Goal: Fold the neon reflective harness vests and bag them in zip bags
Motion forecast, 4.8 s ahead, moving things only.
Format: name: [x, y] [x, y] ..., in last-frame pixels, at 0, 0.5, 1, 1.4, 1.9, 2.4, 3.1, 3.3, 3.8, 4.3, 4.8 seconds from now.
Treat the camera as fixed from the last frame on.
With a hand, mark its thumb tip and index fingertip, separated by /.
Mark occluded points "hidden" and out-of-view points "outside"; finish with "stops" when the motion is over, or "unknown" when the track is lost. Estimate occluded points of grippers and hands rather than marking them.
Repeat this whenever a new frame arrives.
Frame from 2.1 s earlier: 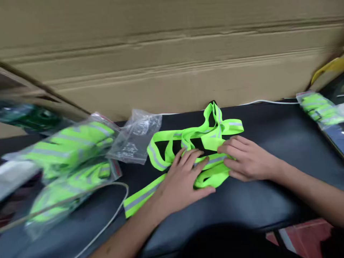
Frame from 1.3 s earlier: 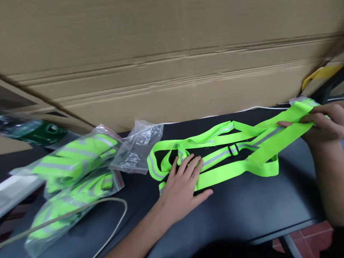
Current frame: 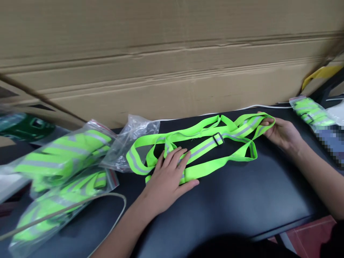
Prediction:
neon green reflective harness vest: [205, 145] [203, 148] [207, 151] [208, 151] [207, 150] [209, 150] [217, 156] [217, 159] [223, 160] [224, 166] [221, 172]
left hand: [198, 179]/[192, 154] [197, 177]/[195, 159] [192, 184]/[188, 177] [190, 174]/[187, 178] [187, 176]/[188, 171] [182, 170]/[181, 175] [176, 192]/[177, 199] [180, 192]/[181, 200] [193, 188]/[184, 174] [180, 188]/[160, 160] [186, 190]/[160, 173]
right hand: [265, 116]/[263, 120] [257, 139]/[254, 122] [259, 156]/[259, 161] [265, 155]/[253, 157] [264, 169]/[254, 154] [260, 160]/[256, 153] [260, 159]/[259, 155] [246, 175]/[245, 170] [218, 217]/[206, 203] [225, 206]/[224, 196] [198, 244]/[208, 193]

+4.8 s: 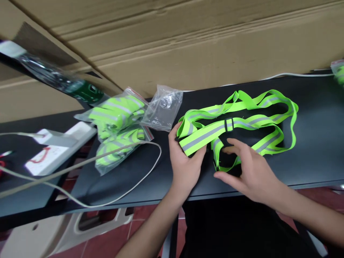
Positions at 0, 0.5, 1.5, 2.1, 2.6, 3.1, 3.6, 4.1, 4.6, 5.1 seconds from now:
neon green reflective harness vest: [239, 125] [234, 128] [234, 131] [248, 127] [243, 127] [244, 122] [243, 123] [240, 121] [238, 119] [238, 118]
left hand: [206, 141]/[185, 123] [193, 139]/[169, 124] [175, 136]/[163, 128] [230, 141]/[229, 103] [204, 142]/[217, 119] [193, 144]/[204, 132] [204, 149]/[202, 122] [199, 155]/[205, 137] [195, 148]/[205, 140] [197, 148]/[202, 140]
right hand: [216, 176]/[226, 141] [244, 153]/[238, 150] unknown

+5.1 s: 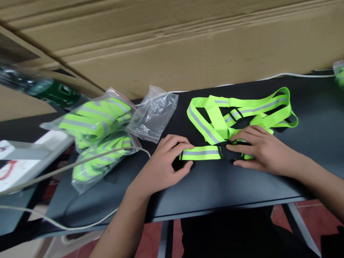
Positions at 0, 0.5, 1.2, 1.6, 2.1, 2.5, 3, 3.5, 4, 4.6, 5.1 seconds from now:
neon green reflective harness vest: [236, 125] [234, 131] [235, 131] [235, 132] [232, 130] [228, 130] [228, 128] [229, 127] [227, 127] [226, 129] [227, 132]
left hand: [192, 160]/[197, 151] [230, 159]/[232, 144] [223, 152]/[225, 137] [221, 149]/[223, 135] [217, 149]/[222, 134] [217, 150]/[222, 134] [217, 150]/[221, 134] [215, 149]/[220, 133] [212, 146]/[219, 132] [269, 171]/[276, 144] [268, 178]/[273, 152]
right hand: [236, 161]/[227, 149] [294, 138]/[279, 136] [294, 128]/[285, 142] [287, 152]/[287, 127] [309, 117]/[313, 114] [250, 123]/[265, 130] [273, 113]/[278, 108] [292, 123]/[274, 126] [305, 134]/[306, 147] [269, 163]/[265, 148] [290, 166]/[287, 155]

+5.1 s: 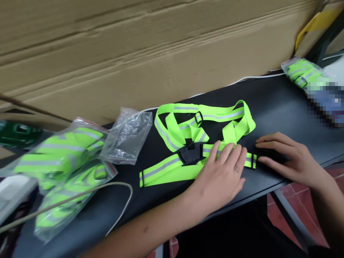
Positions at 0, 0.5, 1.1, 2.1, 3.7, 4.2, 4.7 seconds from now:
neon green reflective harness vest: [202, 140] [203, 142] [204, 141] [212, 147] [209, 143] [209, 140] [208, 144]
left hand: [244, 175]/[245, 150] [227, 175]/[230, 161] [229, 181]/[232, 163] [239, 203]/[242, 175] [167, 77]/[165, 88] [152, 88]/[147, 87] [146, 95]/[143, 97]
right hand: [261, 160]/[256, 150] [221, 128]/[237, 126] [203, 101]/[200, 103] [202, 97]/[202, 100] [202, 110]/[202, 115] [222, 95]/[224, 92] [232, 91]/[228, 86]

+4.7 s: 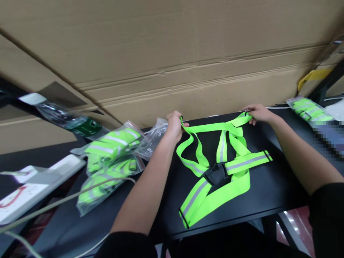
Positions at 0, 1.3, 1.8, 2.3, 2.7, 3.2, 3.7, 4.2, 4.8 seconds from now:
neon green reflective harness vest: [220, 158] [224, 145] [233, 149] [228, 141] [224, 140] [224, 139] [230, 144] [229, 149] [223, 156]
left hand: [181, 112]/[178, 113] [230, 84]/[228, 79] [232, 114]/[228, 113] [197, 107]/[196, 105] [174, 110]/[177, 110] [184, 109]/[177, 109] [182, 106]/[180, 114] [194, 105]/[194, 108] [196, 110]/[195, 113]
right hand: [244, 116]/[241, 111] [225, 95]/[226, 84] [241, 112]/[238, 113] [248, 100]/[244, 98] [248, 101]/[244, 98] [241, 107]/[241, 104] [260, 101]/[245, 105] [216, 115]/[207, 103] [230, 137]/[231, 133]

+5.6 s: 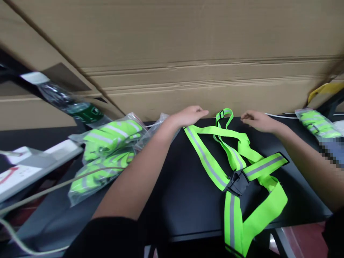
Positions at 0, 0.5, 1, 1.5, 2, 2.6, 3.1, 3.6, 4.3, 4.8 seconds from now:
neon green reflective harness vest: [239, 168] [238, 171] [240, 171] [238, 166] [232, 155] [233, 160] [232, 159] [230, 164] [222, 165] [226, 166]
left hand: [204, 114]/[200, 111] [195, 132]/[192, 129] [197, 125]/[199, 125] [191, 118]/[191, 118] [200, 110]/[195, 110] [243, 165]/[238, 149] [242, 171]/[238, 151] [246, 166]/[247, 152] [235, 144]/[219, 148] [231, 152]/[234, 139]
right hand: [242, 121]/[241, 121] [228, 119]/[223, 115] [209, 119]/[212, 119] [224, 102]/[233, 99] [234, 106]/[243, 109] [239, 140]/[246, 141] [229, 128]/[231, 126] [237, 136]/[231, 128] [243, 142]/[237, 138] [248, 154]/[241, 146]

